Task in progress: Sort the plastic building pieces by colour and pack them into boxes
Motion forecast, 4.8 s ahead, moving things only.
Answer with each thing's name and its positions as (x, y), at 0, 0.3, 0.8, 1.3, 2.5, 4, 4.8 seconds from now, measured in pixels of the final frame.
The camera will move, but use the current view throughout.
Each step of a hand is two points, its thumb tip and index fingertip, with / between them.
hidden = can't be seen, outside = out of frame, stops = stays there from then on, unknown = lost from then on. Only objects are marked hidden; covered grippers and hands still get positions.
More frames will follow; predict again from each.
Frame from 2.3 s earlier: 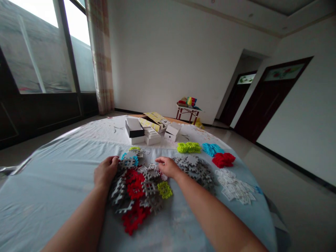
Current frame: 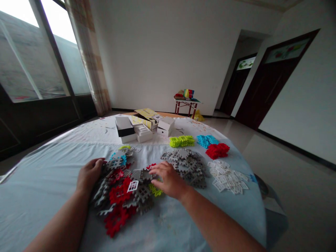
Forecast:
grey building piece: (147, 175) (145, 175) (174, 150) hidden hidden hidden hidden
red building piece: (151, 167) (151, 167) (151, 167) (151, 167) (147, 180) (217, 144) hidden
white window piece: hidden hidden (153, 168) (153, 168) (145, 184) (146, 188) (148, 190)
right hand: (152, 183)/(148, 175) (147, 182)/(144, 179) (180, 149)/(177, 146) (163, 163)/(159, 158) (148, 190)/(147, 182) (213, 142)/(212, 141) (145, 193)/(140, 185)

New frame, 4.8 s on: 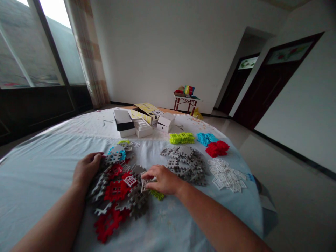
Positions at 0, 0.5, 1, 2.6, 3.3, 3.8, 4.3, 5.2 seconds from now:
white window piece: (146, 185) (182, 153) hidden hidden hidden hidden hidden hidden
small white lattice piece: (144, 174) (144, 174) (144, 174) (208, 154) hidden hidden hidden hidden
small rounded white piece: (154, 175) (154, 175) (154, 175) (154, 175) (153, 178) (201, 151) hidden hidden
right hand: (145, 188)/(140, 180) (187, 155)/(184, 152) (209, 154)/(206, 147) (208, 157)/(204, 150) (154, 179)/(153, 180) (205, 150)/(201, 147) (194, 156)/(192, 151) (135, 180)/(133, 180)

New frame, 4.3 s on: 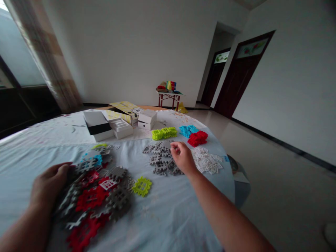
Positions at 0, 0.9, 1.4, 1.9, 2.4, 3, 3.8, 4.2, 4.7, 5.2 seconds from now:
white window piece: (108, 184) (108, 183) (176, 144) hidden hidden hidden hidden hidden hidden hidden
lime green building piece: (142, 186) (142, 186) (142, 186) (142, 186) (142, 186) (145, 180) (163, 130) (158, 133) hidden hidden
right hand: (174, 149)/(172, 145) (112, 184)/(110, 185) (181, 145)/(178, 144) (175, 155)/(172, 152) (144, 199)/(142, 191) (145, 185)/(146, 170) (162, 133)/(164, 125) (159, 129)/(161, 124) (102, 219)/(99, 188) (94, 220)/(89, 191)

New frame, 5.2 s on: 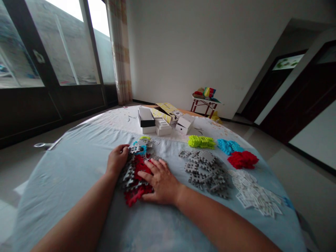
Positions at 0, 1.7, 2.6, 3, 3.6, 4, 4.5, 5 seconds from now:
heap of mixed building pieces: (138, 175) (141, 168) stops
grey building piece: hidden (151, 163) (168, 167) (187, 153) hidden hidden hidden hidden
grey building piece: hidden hidden (165, 154) (165, 154) (165, 154) (165, 154) (160, 156) (189, 150)
left hand: (128, 148)/(130, 146) (117, 145)/(121, 144) (118, 146)/(122, 144) stops
right hand: (141, 200)/(139, 173) (152, 174)/(152, 156) (167, 175)/(164, 162) (185, 160)/(184, 147) (171, 161)/(169, 152) (165, 158)/(162, 151) (156, 159)/(154, 152) (193, 151)/(185, 145)

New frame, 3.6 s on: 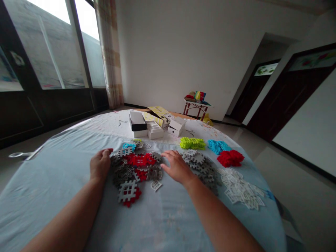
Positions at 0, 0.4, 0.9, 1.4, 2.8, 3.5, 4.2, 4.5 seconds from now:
grey building piece: (156, 157) (156, 157) (151, 160) (179, 152) hidden hidden hidden hidden
grey building piece: hidden hidden hidden (151, 176) (176, 154) hidden hidden hidden
grey building piece: hidden hidden hidden hidden (150, 178) (151, 177) (186, 155) (191, 154)
right hand: (162, 164)/(160, 155) (157, 162)/(154, 155) (147, 163)/(145, 156) (183, 152)/(176, 147) (182, 153)/(180, 152) (153, 184)/(151, 168) (183, 160)/(182, 147) (188, 157)/(189, 146)

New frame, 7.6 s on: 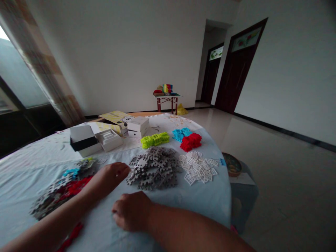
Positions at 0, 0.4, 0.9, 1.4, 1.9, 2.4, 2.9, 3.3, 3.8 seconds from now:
grey building piece: (112, 179) (112, 179) (112, 179) (110, 177) (102, 161) (135, 161) hidden hidden hidden
small white lattice piece: hidden hidden hidden hidden (101, 186) (101, 186) (101, 186) (105, 184) (109, 167)

